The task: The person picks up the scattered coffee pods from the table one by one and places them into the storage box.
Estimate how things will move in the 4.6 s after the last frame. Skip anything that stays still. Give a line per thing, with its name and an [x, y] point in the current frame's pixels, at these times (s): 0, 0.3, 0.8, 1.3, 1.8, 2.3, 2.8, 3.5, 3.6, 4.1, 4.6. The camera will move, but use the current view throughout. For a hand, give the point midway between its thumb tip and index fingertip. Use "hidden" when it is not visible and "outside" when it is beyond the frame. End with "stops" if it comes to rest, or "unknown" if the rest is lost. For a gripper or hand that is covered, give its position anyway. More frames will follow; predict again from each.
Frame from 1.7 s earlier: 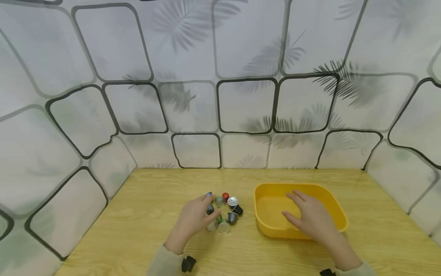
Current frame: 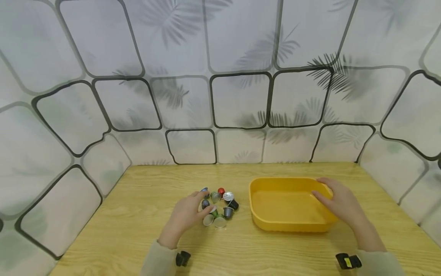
left hand: [212, 199] [211, 200] [210, 199] [211, 199] [201, 196] [201, 198] [205, 207] [206, 216] stops
right hand: [314, 186] [321, 185] [327, 186] [329, 192] [328, 196] stops

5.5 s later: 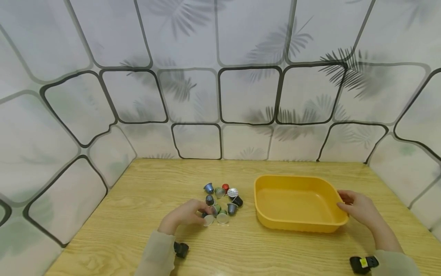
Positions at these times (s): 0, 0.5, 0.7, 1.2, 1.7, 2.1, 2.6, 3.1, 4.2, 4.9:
blue coffee pod: [207, 219] [206, 221] [205, 221] [206, 222] [206, 223] [209, 215] [212, 206] [218, 201] [248, 199] [262, 192]
left hand: [210, 219] [207, 221] [206, 222] [207, 222] [206, 223] [209, 215] [214, 205] [220, 202] [250, 198] [264, 193]

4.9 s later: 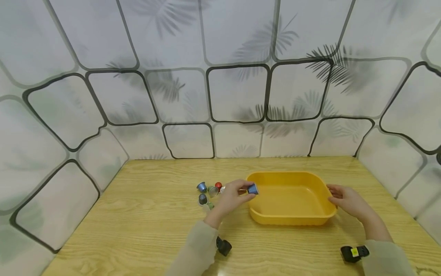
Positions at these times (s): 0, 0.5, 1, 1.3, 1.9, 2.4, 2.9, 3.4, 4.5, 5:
blue coffee pod: [253, 189] [266, 191] [283, 193] [291, 194] [303, 195] [309, 199] [311, 201] [312, 205] [310, 210] [310, 212]
left hand: [254, 190] [268, 191] [285, 194] [293, 194] [304, 196] [311, 199] [312, 200] [313, 204] [312, 211] [311, 211]

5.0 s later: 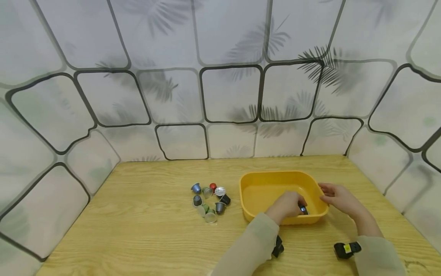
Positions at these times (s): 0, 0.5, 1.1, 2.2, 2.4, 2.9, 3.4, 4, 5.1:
left hand: [304, 209] [303, 209] [304, 209] [304, 209] [304, 209] [304, 207] [306, 201] [290, 190] [234, 185]

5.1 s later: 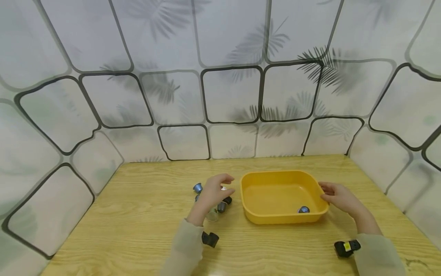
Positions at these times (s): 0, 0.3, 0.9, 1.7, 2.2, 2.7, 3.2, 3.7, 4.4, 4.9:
dark gray-blue coffee pod: [222, 207] [222, 207] [222, 207] [222, 207] [222, 207] [221, 209] [221, 210] [221, 210] [224, 196] [225, 191]
left hand: [235, 184] [226, 185] [222, 187] [225, 200] [226, 206] [225, 209] [224, 212] [224, 212] [227, 197] [228, 192]

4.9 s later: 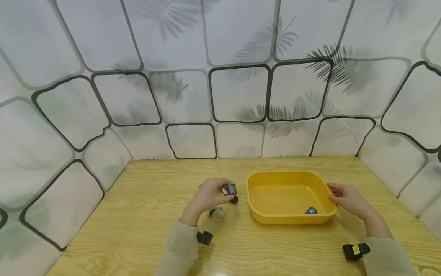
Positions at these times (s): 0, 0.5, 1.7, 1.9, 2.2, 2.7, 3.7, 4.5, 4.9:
dark gray-blue coffee pod: [231, 189] [230, 187] [256, 187] [263, 186] [270, 187] [280, 187] [302, 184] [321, 168] [314, 161]
left hand: [234, 191] [233, 189] [259, 189] [266, 189] [273, 190] [282, 190] [305, 186] [323, 170] [316, 164]

